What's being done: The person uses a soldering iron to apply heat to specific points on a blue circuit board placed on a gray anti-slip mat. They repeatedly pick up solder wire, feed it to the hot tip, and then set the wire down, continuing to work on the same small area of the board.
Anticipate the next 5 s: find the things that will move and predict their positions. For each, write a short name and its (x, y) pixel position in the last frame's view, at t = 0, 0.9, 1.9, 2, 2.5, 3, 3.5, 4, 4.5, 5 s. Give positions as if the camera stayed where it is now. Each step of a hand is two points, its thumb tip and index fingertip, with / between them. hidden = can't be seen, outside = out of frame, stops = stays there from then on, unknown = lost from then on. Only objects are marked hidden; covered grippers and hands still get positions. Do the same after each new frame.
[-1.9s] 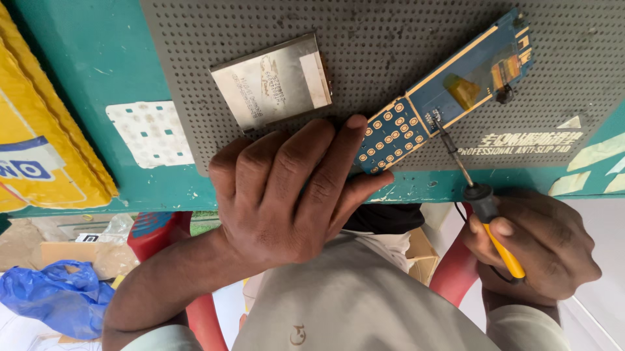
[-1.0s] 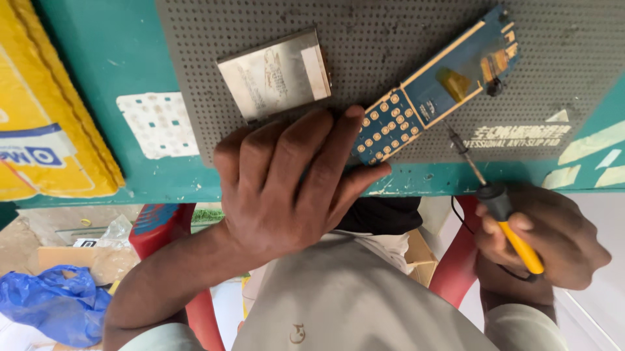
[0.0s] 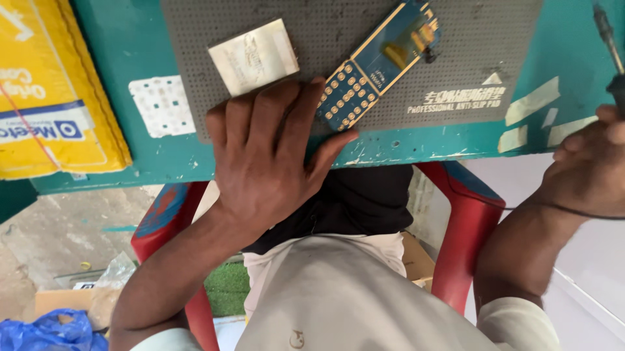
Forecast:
yellow-handled soldering iron: (619, 90) (617, 80) (416, 168) (417, 169) (404, 168) (397, 156) (393, 159) (384, 163) (380, 163) (391, 156)
left hand: (351, 132)/(311, 82) (344, 136)/(306, 88) (411, 221)/(415, 191) (407, 217)/(412, 189) (393, 204)/(391, 177) (389, 189)/(387, 167) (386, 188)/(383, 170) (379, 193)/(379, 173) (379, 194)/(379, 174) (381, 193)/(379, 169)
right hand: (620, 132)/(602, 127) (617, 109)/outside (420, 189)/(424, 175) (415, 197)/(422, 180) (549, 157)/(549, 135) (614, 49)/outside (605, 37)/outside outside outside (608, 110)/(611, 111)

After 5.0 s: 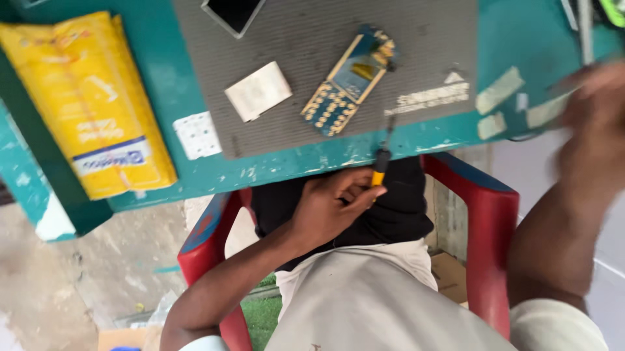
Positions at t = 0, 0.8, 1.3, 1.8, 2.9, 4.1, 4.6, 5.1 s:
yellow-handled soldering iron: (382, 161) (386, 164) (385, 164) (386, 162) (383, 164) (386, 180) stops
thin solder wire: hidden (427, 128) (421, 126) (429, 104) (427, 101) (421, 138) stops
left hand: (379, 195)/(373, 173) (381, 192)/(375, 174) (380, 193)/(374, 175) (381, 191)/(375, 174) (378, 191)/(374, 174) (382, 208)/(376, 189) (382, 206)/(380, 190) (379, 199)/(374, 182)
right hand: (570, 87)/(574, 87) (437, 125)/(454, 119) (436, 123)/(451, 122) (447, 98)/(460, 102) (433, 99)/(443, 95) (432, 136)/(437, 134) (429, 133)/(432, 132) (433, 132)/(434, 128)

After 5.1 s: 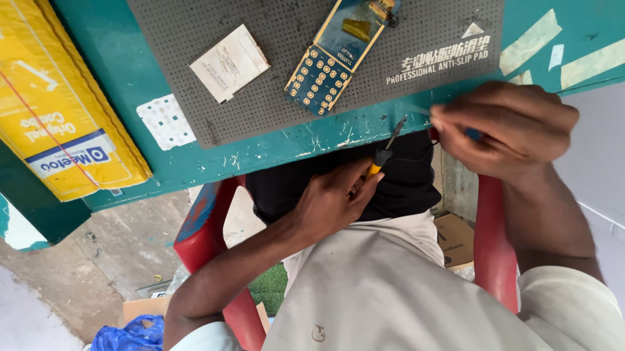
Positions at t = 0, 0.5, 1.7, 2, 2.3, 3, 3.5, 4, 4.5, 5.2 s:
yellow-handled soldering iron: (381, 157) (382, 157) (381, 158) (380, 159) (377, 160) (458, 95) outside outside outside outside
thin solder wire: (424, 112) (423, 116) (431, 99) (460, 78) hidden hidden hidden hidden hidden hidden
left hand: (377, 181)/(371, 163) (379, 178)/(373, 162) (383, 179)/(369, 168) (380, 182)/(369, 169) (380, 193)/(370, 171) (383, 194)/(357, 147) (319, 101)/(311, 85) stops
right hand: (440, 107)/(441, 103) (441, 110)/(442, 108) (442, 104)/(452, 100) (473, 82)/(483, 81) (564, 28)/outside (436, 113)/(451, 107) outside outside outside outside

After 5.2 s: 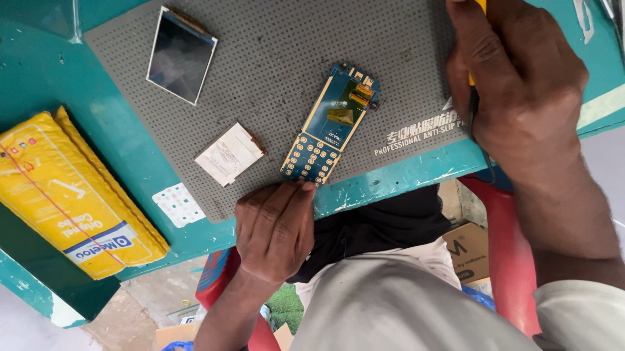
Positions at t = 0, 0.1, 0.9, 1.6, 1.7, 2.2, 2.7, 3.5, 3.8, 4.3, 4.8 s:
yellow-handled soldering iron: (480, 5) (482, 6) (486, 11) (430, 202) (425, 216) (430, 187) (432, 208) (416, 194) stops
left hand: (312, 190)/(305, 186) (311, 190)/(304, 185) (314, 188)/(307, 184) (345, 259)/(335, 245) (352, 261)/(338, 243) (345, 209)/(317, 184) (324, 208)/(291, 188) (309, 209)/(280, 190) stops
right hand: (479, 70)/(471, 15) (477, 71)/(469, 15) (482, 71)/(473, 18) (432, 222)/(434, 213) (430, 233)/(434, 222) (426, 209)/(442, 196) (432, 220)/(449, 210) (417, 206)/(437, 198) stops

